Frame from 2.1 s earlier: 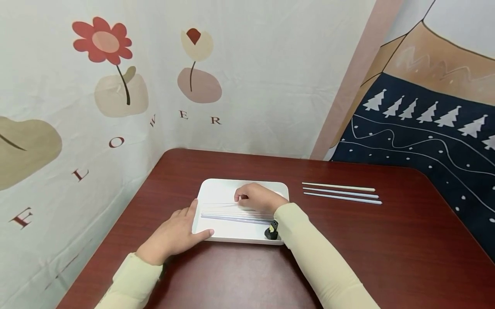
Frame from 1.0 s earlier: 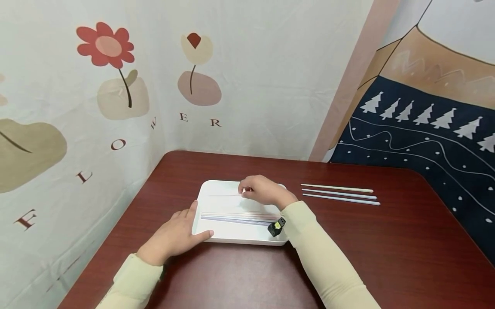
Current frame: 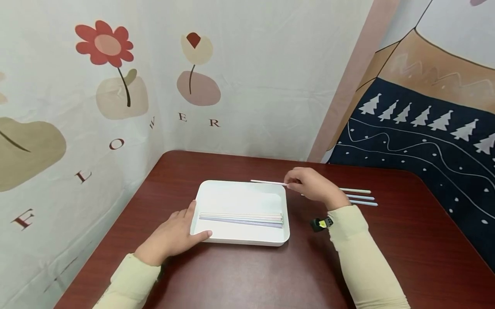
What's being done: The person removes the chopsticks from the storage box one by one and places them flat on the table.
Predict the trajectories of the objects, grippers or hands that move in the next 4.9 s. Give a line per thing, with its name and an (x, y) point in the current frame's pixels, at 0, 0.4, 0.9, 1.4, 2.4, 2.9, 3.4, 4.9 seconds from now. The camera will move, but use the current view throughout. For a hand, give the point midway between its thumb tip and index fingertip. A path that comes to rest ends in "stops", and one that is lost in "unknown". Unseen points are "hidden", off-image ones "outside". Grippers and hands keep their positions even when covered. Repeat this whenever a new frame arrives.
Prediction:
pink chopstick: (288, 184) (308, 189) (334, 200) (340, 204) stops
right hand: (280, 187) (300, 190) (324, 201) (329, 206) (328, 206) (328, 206) (305, 191) (233, 210)

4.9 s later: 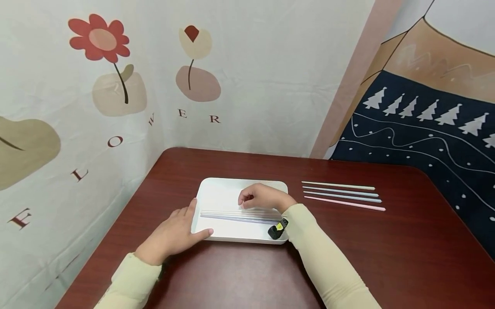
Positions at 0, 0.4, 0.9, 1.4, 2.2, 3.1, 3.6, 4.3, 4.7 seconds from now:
cream chopstick: (241, 211) (240, 211) (241, 209) (241, 208) (242, 205) (271, 189) (316, 190) (344, 207) (345, 208)
right hand: (234, 208) (234, 212) (234, 210) (234, 210) (233, 204) (262, 190) (306, 191) (335, 207) (335, 209)

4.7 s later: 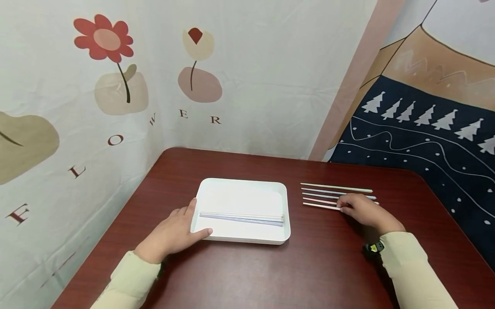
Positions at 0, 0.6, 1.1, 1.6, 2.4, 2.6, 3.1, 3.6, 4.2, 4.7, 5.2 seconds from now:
right hand: (334, 210) (334, 211) (328, 206) (307, 198) (256, 194) (246, 196) (234, 206) (234, 213) (235, 212) stops

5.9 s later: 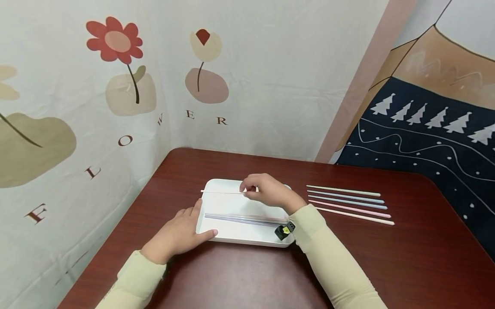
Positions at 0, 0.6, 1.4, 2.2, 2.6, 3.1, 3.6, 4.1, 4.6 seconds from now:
cream chopstick: (243, 192) (279, 188) (341, 205) (353, 220) stops
right hand: (236, 194) (273, 190) (333, 206) (343, 219) (341, 220) (342, 221) (327, 212) (278, 195) (248, 198)

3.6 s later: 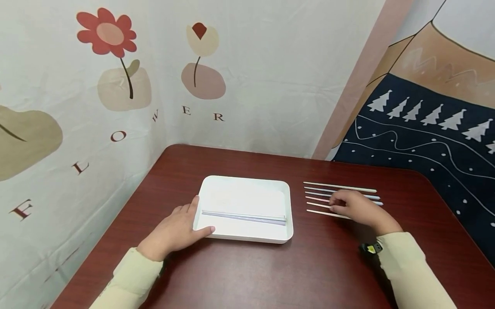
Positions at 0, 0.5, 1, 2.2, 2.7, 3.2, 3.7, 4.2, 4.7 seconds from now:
pink chopstick: (244, 214) (244, 214) (244, 214) (244, 214) (244, 211) (243, 212) (243, 208) (242, 204) (241, 197)
right hand: (324, 209) (275, 192) (246, 196) (233, 212) (233, 210) (232, 211) (234, 208) (233, 205) (233, 198)

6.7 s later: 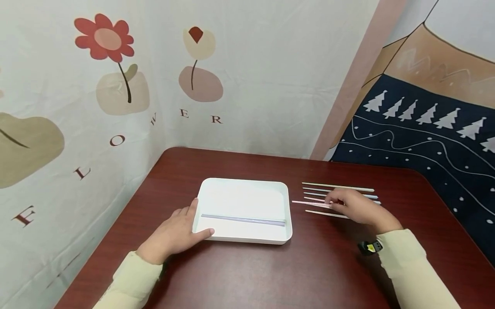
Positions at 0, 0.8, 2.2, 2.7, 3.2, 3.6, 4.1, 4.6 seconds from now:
pink chopstick: (331, 206) (350, 224) stops
right hand: (321, 207) (338, 225) (332, 217) (295, 196) (261, 190) (243, 198) (235, 211) (236, 216)

